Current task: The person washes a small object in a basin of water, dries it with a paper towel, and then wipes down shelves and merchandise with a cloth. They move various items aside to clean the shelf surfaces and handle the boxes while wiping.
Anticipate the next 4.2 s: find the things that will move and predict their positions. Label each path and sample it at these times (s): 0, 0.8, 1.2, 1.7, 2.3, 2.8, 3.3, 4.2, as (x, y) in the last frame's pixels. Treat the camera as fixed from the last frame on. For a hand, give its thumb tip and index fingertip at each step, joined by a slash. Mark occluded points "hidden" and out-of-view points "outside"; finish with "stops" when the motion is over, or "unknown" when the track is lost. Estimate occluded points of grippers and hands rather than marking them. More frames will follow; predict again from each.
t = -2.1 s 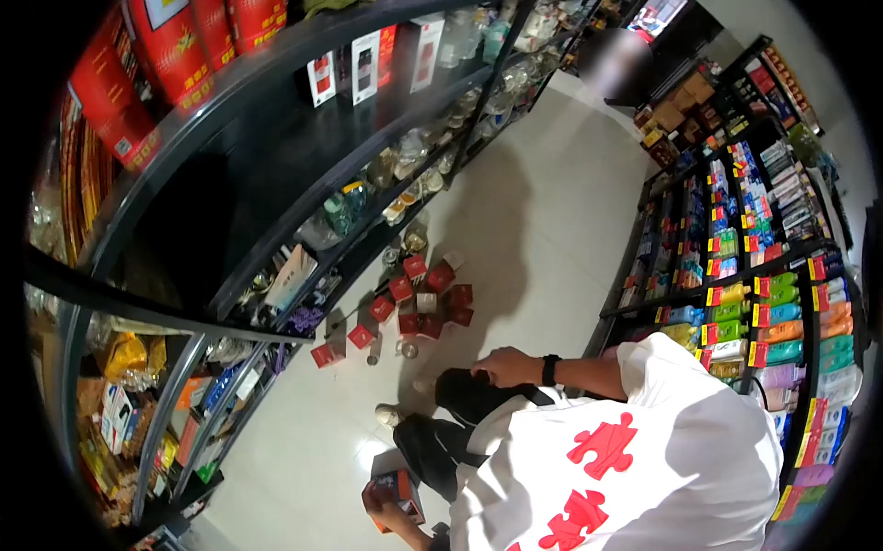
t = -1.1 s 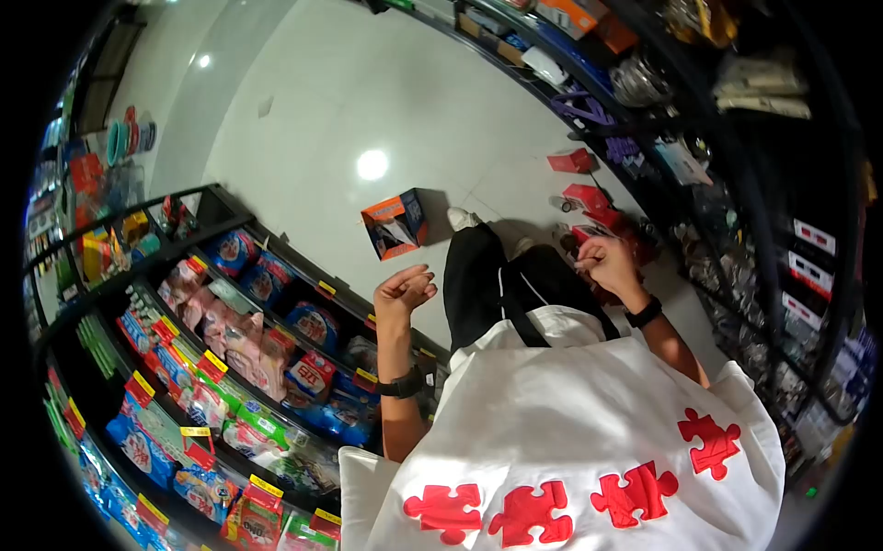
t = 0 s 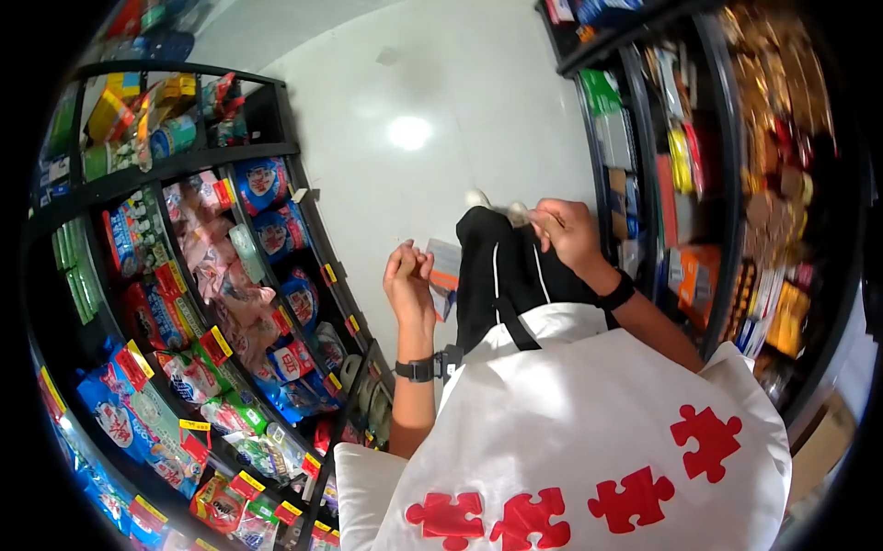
left hand: (404, 243)/(410, 242) (212, 11)/(214, 11) outside unknown
right hand: (528, 211)/(539, 230) outside outside unknown

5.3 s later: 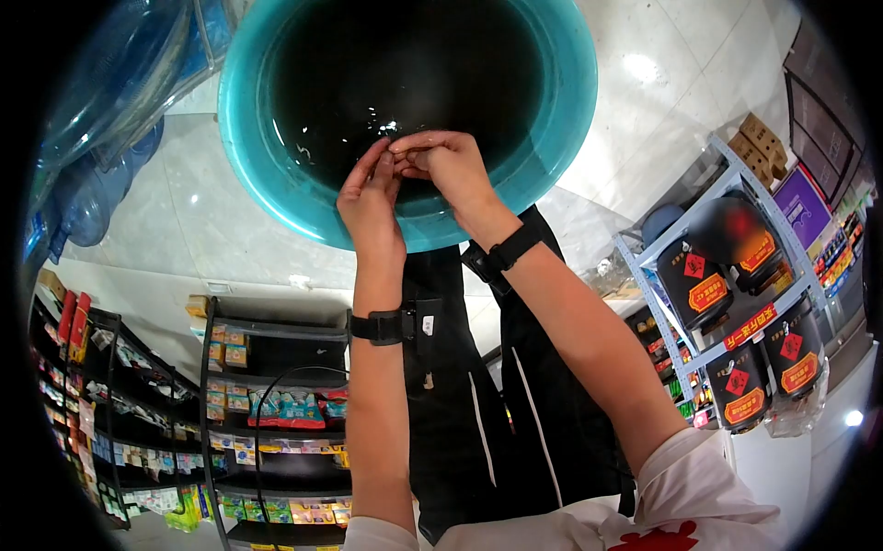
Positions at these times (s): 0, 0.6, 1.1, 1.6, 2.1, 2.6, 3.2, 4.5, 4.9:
left hand: (386, 152)/(386, 137) (396, 153)/(392, 133) (393, 150)/(395, 131) (391, 152)/(387, 135) (387, 152)/(389, 137) (392, 155)/(391, 133) (389, 156)/(386, 133) (399, 162)/(386, 132) (403, 166)/(388, 136)
right hand: (412, 148)/(396, 142) (415, 152)/(408, 137) (417, 151)/(410, 133) (412, 152)/(407, 137) (412, 155)/(407, 138) (416, 155)/(421, 131) (416, 156)/(423, 131) (414, 149)/(424, 124) (417, 154)/(417, 128)

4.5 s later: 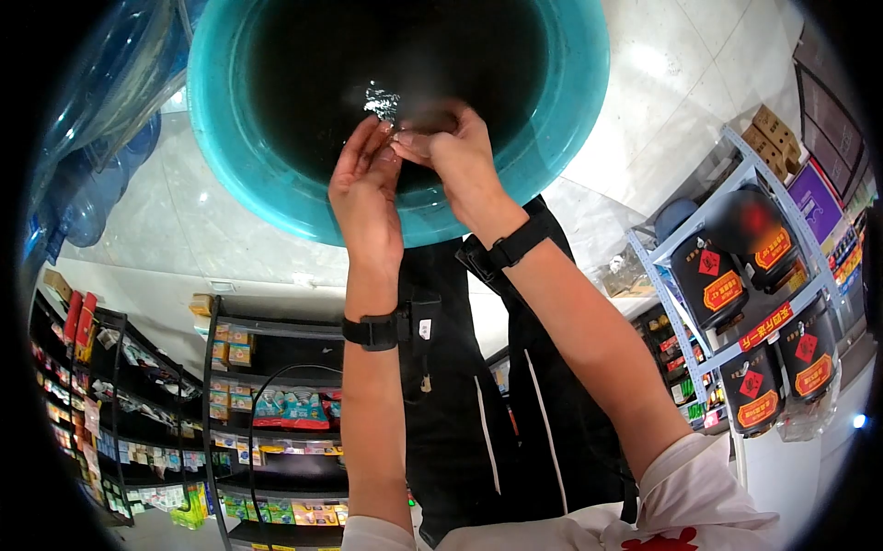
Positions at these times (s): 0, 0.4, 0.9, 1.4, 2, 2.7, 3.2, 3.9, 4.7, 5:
left hand: (387, 147)/(373, 116) (392, 152)/(376, 120) (377, 146)/(359, 123) (379, 152)/(357, 130) (382, 147)/(366, 127) (373, 141)/(364, 128) (378, 142)/(372, 121) (368, 161)/(358, 137) (383, 178)/(388, 134) (378, 170)/(400, 136)
right hand: (404, 133)/(416, 105) (407, 138)/(408, 110) (410, 133)/(412, 110) (402, 132)/(390, 123) (397, 135)/(395, 129) (396, 135)/(390, 137) (410, 116)/(393, 123) (385, 144)/(377, 141) (389, 138)/(385, 131) (401, 142)/(399, 132)

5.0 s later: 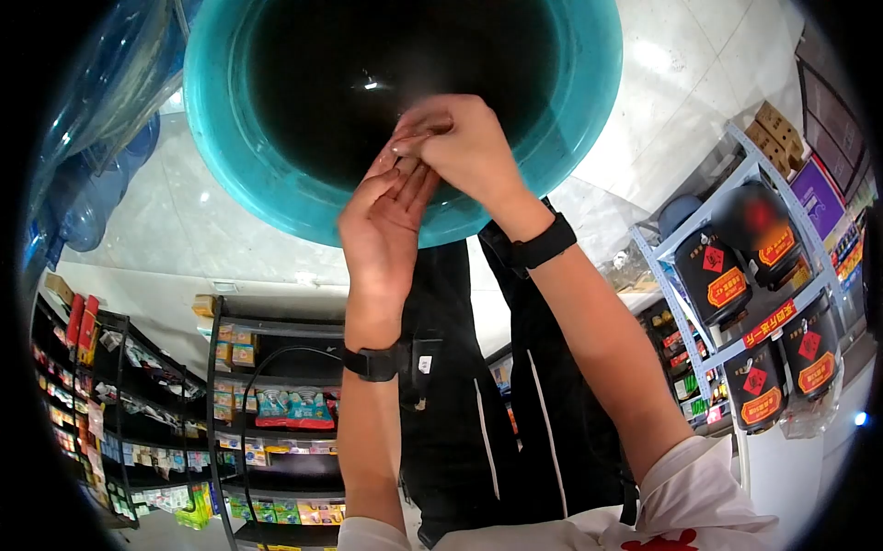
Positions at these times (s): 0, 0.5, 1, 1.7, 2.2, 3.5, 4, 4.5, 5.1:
left hand: (385, 168)/(407, 132) (367, 158)/(415, 140) (372, 152)/(402, 135) (378, 127)/(400, 120) (384, 127)/(403, 121) (394, 127)/(390, 104) (382, 129)/(381, 109) (388, 123)/(388, 107) (389, 119)/(395, 107)
right hand: (408, 138)/(405, 129) (420, 129)/(417, 130) (417, 128)/(398, 129) (413, 119)/(391, 116) (411, 115)/(390, 118) (426, 109)/(393, 98) (399, 111)/(398, 114) (403, 112)/(406, 118) (416, 115)/(415, 119)

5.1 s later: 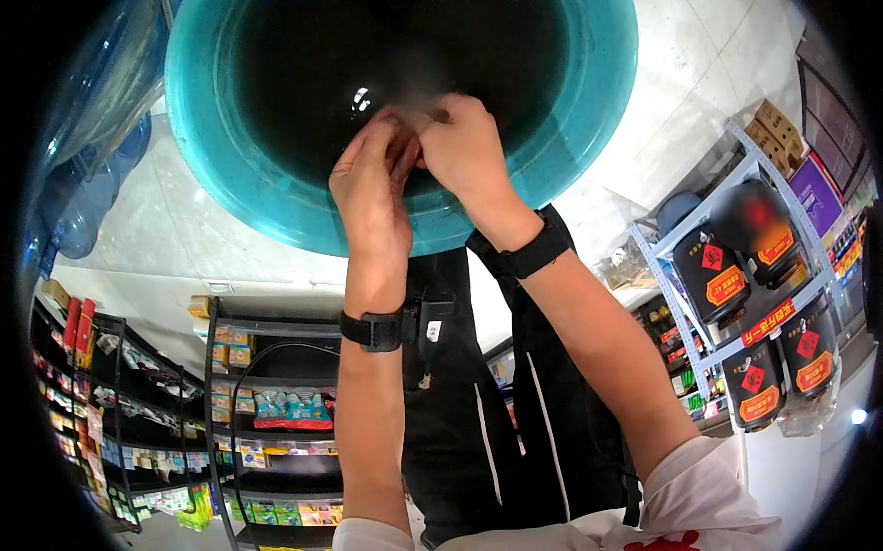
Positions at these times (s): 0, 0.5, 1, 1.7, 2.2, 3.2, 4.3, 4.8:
left hand: (388, 119)/(394, 106) (387, 118)/(391, 106) (381, 124)/(383, 108) (373, 129)/(378, 111) (375, 126)/(382, 110) (339, 157)/(356, 136) (374, 184)/(373, 128) (411, 217)/(385, 148)
right hand: (417, 115)/(415, 119) (419, 117)/(417, 118) (411, 117)/(410, 115) (404, 120)/(401, 116) (399, 110)/(402, 116) (449, 130)/(425, 131) (448, 227)/(402, 152) (460, 248)/(420, 171)

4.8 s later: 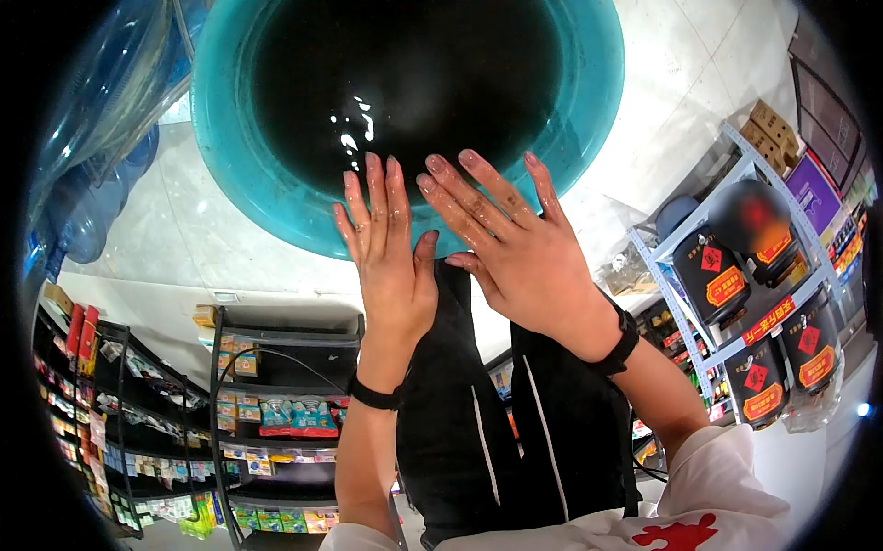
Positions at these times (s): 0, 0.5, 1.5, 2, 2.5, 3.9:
left hand: (421, 224)/(399, 160) (428, 237)/(409, 177) (404, 225)/(392, 189) (406, 218)/(399, 190) (388, 219)/(385, 208) (506, 489)/(507, 480)
right hand: (467, 250)/(431, 181) (475, 244)/(452, 181) (477, 210)/(465, 174) (484, 205)/(467, 173) (473, 206)/(475, 187) (607, 505)/(591, 505)

